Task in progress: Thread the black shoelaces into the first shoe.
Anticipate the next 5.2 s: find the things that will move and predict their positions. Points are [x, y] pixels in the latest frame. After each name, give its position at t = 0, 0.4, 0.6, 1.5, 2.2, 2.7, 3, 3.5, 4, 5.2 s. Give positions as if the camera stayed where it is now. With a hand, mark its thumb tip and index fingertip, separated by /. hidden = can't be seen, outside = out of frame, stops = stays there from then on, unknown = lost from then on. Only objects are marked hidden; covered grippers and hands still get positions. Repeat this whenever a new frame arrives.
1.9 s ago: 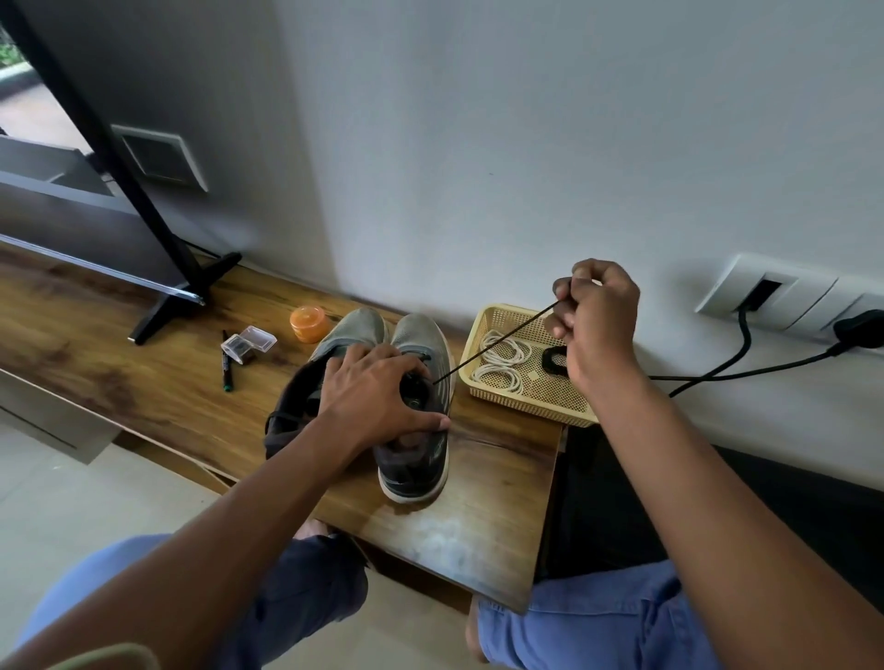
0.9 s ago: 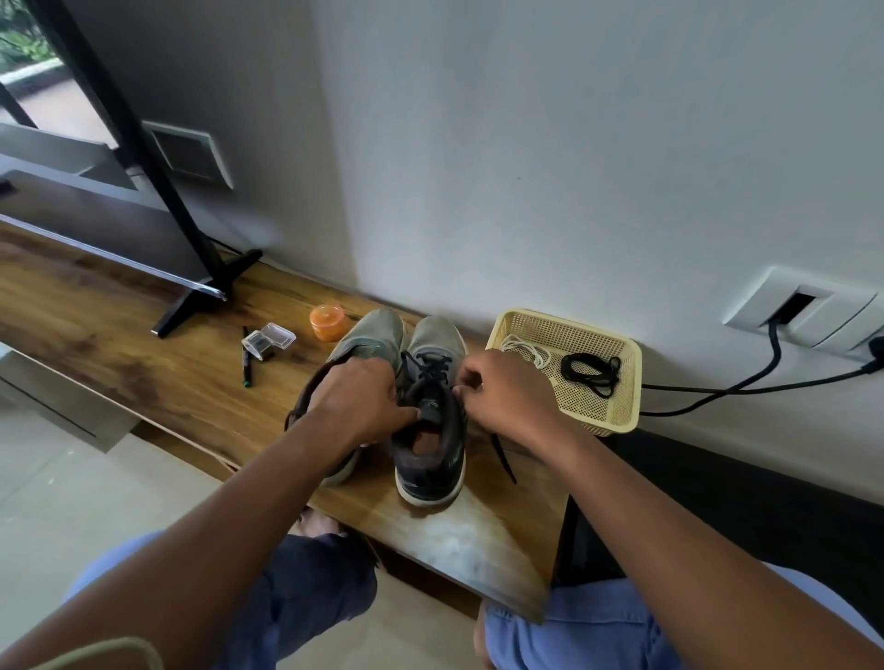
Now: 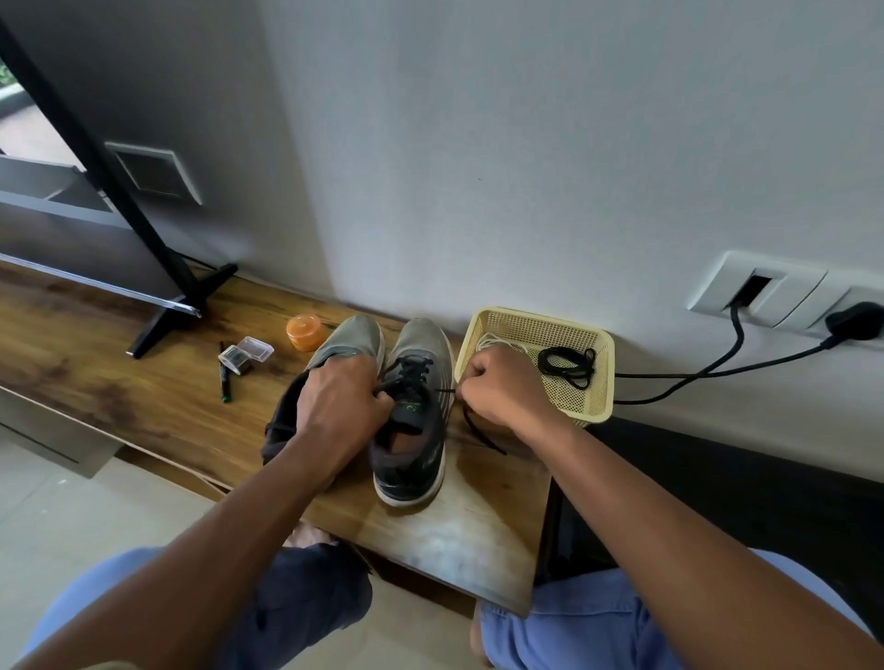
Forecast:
grey sneaker: [413, 413] [411, 417] [411, 417] [413, 422] [415, 419] [411, 422] [409, 427] [409, 429] stops
black shoelace: [423, 384] [427, 391] [430, 395] [409, 388] [398, 381] [402, 375] [403, 380] [405, 390] [523, 448] [409, 395]
left hand: [382, 392]/[368, 395] [373, 394]/[362, 395] [374, 396]/[363, 396] [382, 400]/[373, 381] [390, 415]/[388, 369] [406, 421]/[416, 366] [397, 413]/[403, 369] [404, 419]/[393, 385] [405, 413]/[410, 390] [393, 435]/[363, 439]
right hand: [474, 396]/[472, 402] [512, 403]/[508, 407] [529, 419]/[523, 426] [441, 405]/[450, 404] [418, 423]/[413, 416] [421, 401]/[415, 396] [420, 389]/[409, 379] [408, 411]/[412, 386] [417, 413]/[414, 382] [430, 420]/[449, 440]

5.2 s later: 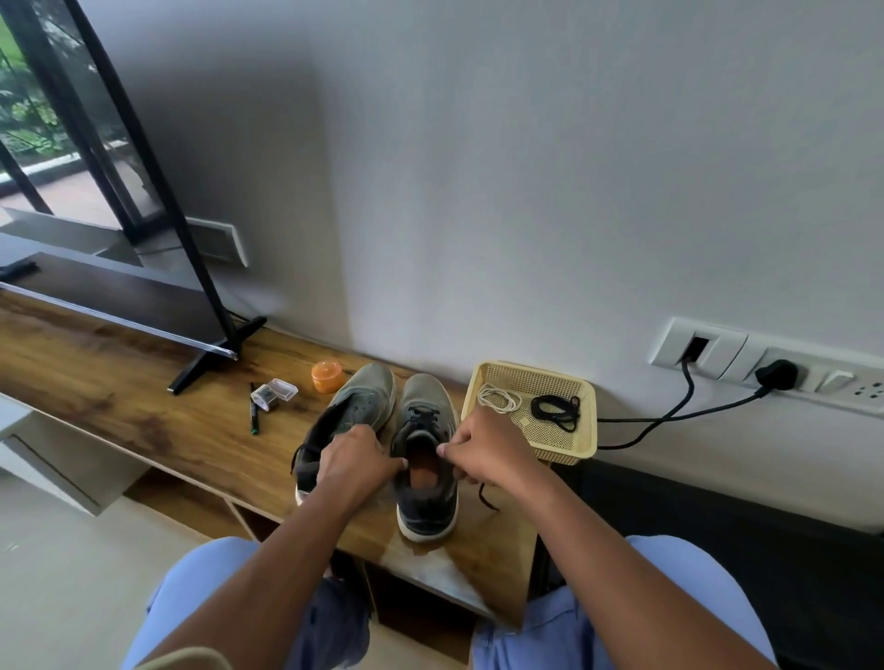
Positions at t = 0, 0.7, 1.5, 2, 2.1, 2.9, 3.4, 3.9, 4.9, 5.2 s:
black shoelace: [423, 424] [423, 385] [418, 333] [425, 337] [425, 339] [429, 330] [434, 333] [429, 320] [431, 330] [442, 391]
left hand: [407, 459]/[382, 462] [409, 318]/[406, 358] [413, 263]/[402, 257] [425, 277]/[426, 276] [424, 280]/[428, 275] [455, 443]/[441, 409] [449, 448]/[438, 424] [450, 444]/[440, 424] [446, 410]/[442, 408] [413, 407]/[407, 406]
right hand: [440, 446]/[455, 463] [420, 343]/[416, 343] [424, 280]/[424, 267] [429, 277]/[428, 271] [430, 279]/[431, 273] [429, 273]/[426, 269] [437, 265]/[431, 257] [437, 249]/[435, 242] [438, 258]/[433, 255] [467, 344]/[465, 342]

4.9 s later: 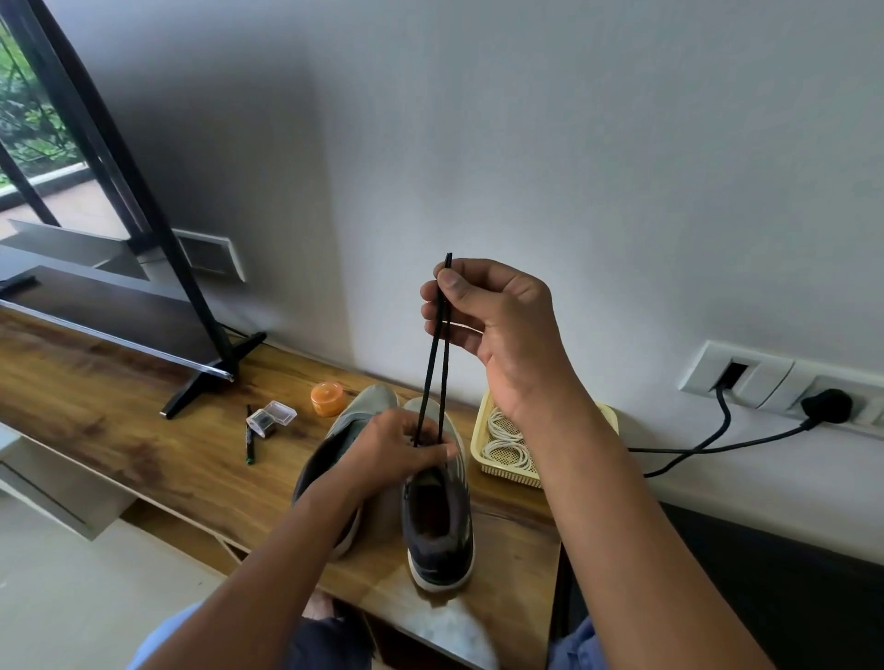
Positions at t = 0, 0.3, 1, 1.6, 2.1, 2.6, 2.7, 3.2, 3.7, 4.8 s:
black shoelace: [437, 362] [450, 429] [425, 477] [425, 464] [433, 459] [433, 455] [432, 457] [433, 459] [427, 472] [416, 461]
left hand: [455, 447]/[450, 444] [418, 443]/[411, 443] [421, 486]/[427, 478] [410, 489]/[404, 478] [426, 483]/[424, 469] [424, 476]/[416, 465] [418, 481]/[417, 461] [428, 487]/[421, 461] [423, 495]/[422, 460] [415, 471]/[410, 457]
right hand: [444, 286]/[438, 283] [477, 378]/[476, 376] [430, 500]/[410, 488] [437, 498]/[430, 499] [442, 506]/[430, 502] [433, 464]/[454, 457] [435, 471]/[444, 446] [446, 496]/[436, 459] [438, 490]/[433, 455] [433, 460]/[420, 449]

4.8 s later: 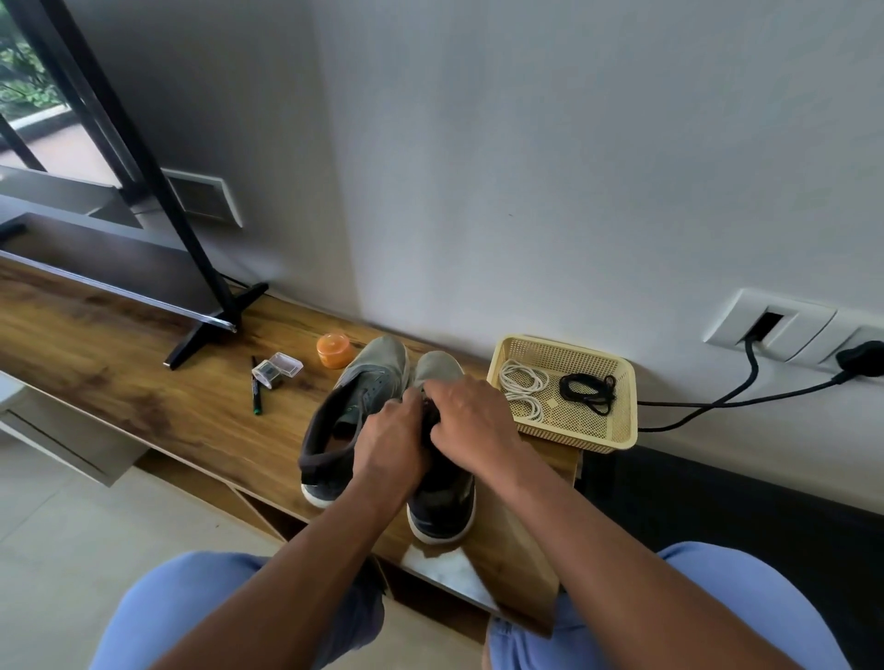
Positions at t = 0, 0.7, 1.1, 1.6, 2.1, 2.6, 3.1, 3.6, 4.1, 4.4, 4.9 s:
grey sneaker: [438, 450] [434, 448] [439, 449] [439, 448] [441, 448] [428, 430] [433, 408] stops
grey sneaker: [349, 417] [349, 417] [349, 417] [349, 417] [349, 417] [349, 417] [353, 420] [355, 440] [365, 455] stops
black shoelace: [428, 412] [440, 410] [448, 408] [440, 410] [440, 408] [419, 396] [424, 386] [429, 377] stops
black shoelace: [587, 392] [587, 392] [587, 392] [587, 392] [587, 392] [587, 392] [587, 392] [587, 392] [587, 392] [578, 388] [567, 382]
left hand: [427, 422]/[420, 408] [429, 425]/[435, 404] [433, 416]/[442, 412] [427, 411]/[427, 413] [427, 414]/[431, 410] [404, 407]/[414, 393] [338, 410]/[323, 394] [328, 447]/[319, 454] [379, 392]/[360, 393] [448, 383]/[441, 358] [499, 405]/[497, 376]
right hand: [445, 411]/[431, 400] [441, 422]/[451, 404] [438, 416]/[449, 419] [451, 416]/[444, 403] [446, 426]/[444, 407] [431, 395]/[427, 405] [405, 400]/[394, 380] [346, 488]/[361, 470] [506, 365]/[500, 365] [578, 386]/[569, 379] [580, 388]/[576, 388]

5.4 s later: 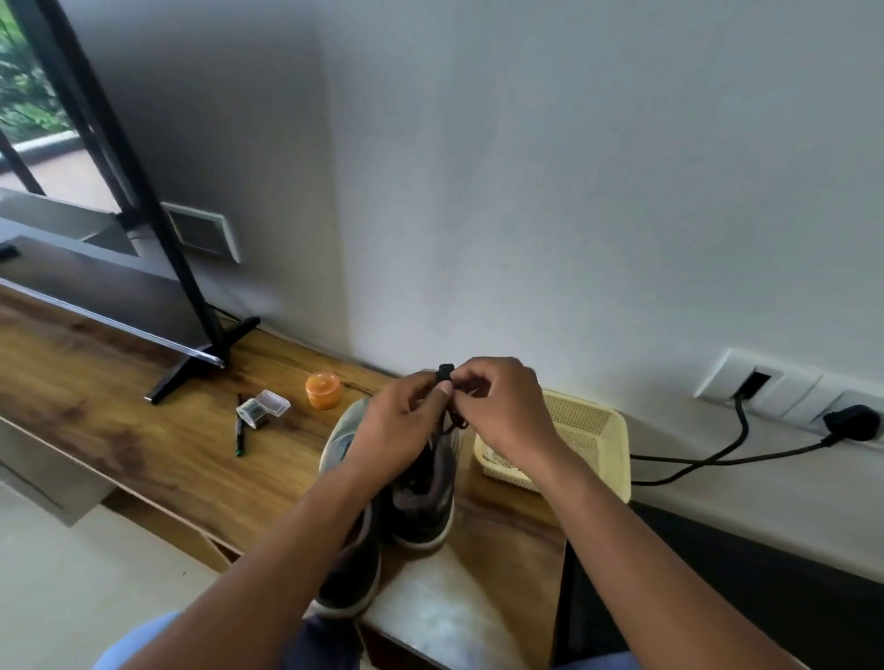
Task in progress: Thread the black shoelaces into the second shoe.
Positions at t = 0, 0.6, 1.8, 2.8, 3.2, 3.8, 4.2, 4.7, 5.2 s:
black shoelace: [449, 394] [354, 400] [351, 397] [311, 400] [302, 419] [299, 434] [323, 416] [297, 430] [276, 462]
left hand: [445, 383]/[461, 388] [308, 363]/[313, 376] [280, 375]/[277, 401] [291, 357]/[270, 393] [278, 407]/[257, 412] [347, 394]/[349, 395] [352, 446]/[325, 449] [332, 465]/[322, 491] [328, 437]/[335, 430]
right hand: [448, 392]/[446, 388] [425, 378]/[421, 383] [418, 365]/[421, 370] [379, 382]/[379, 387] [397, 379]/[383, 382] [375, 383]/[381, 373] [430, 433]/[424, 425] [417, 412]/[404, 411] [341, 443]/[362, 429]

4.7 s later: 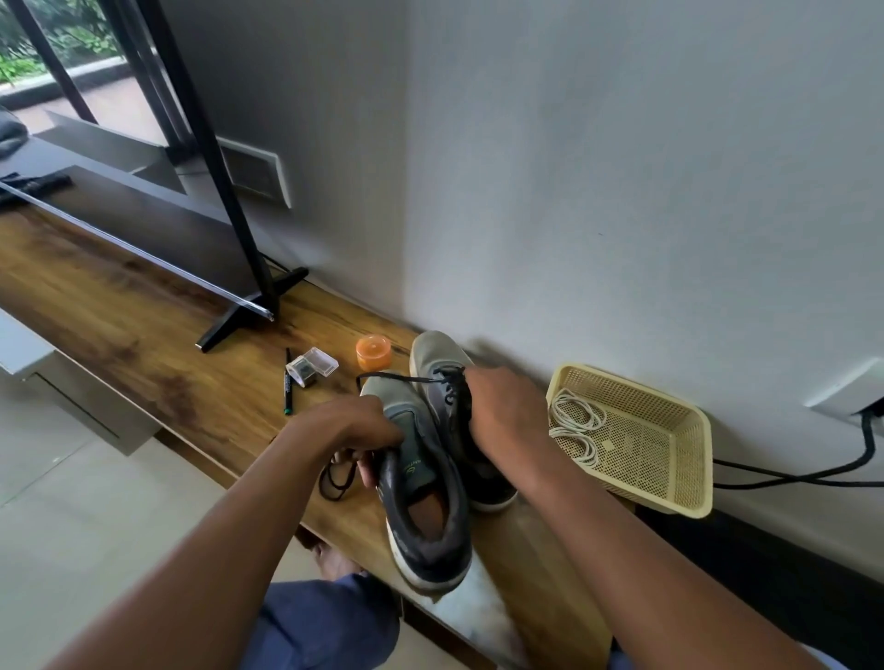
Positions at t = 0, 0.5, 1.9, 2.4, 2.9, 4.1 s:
grey sneaker: [416, 482] [414, 491] [413, 500] [397, 519] [404, 543] [400, 543]
black shoelace: [362, 407] [345, 441] [314, 432] [305, 438] [308, 445] [308, 445]
left hand: [389, 440]/[377, 465] [387, 411]/[395, 405] [396, 429]/[391, 428] [381, 453]/[377, 465] [366, 477]/[373, 488] [380, 467]/[379, 467]
right hand: [482, 393]/[467, 389] [402, 420]/[423, 406] [409, 468]/[432, 464] [402, 488]/[408, 487] [406, 510]/[409, 493] [394, 479]/[404, 472]

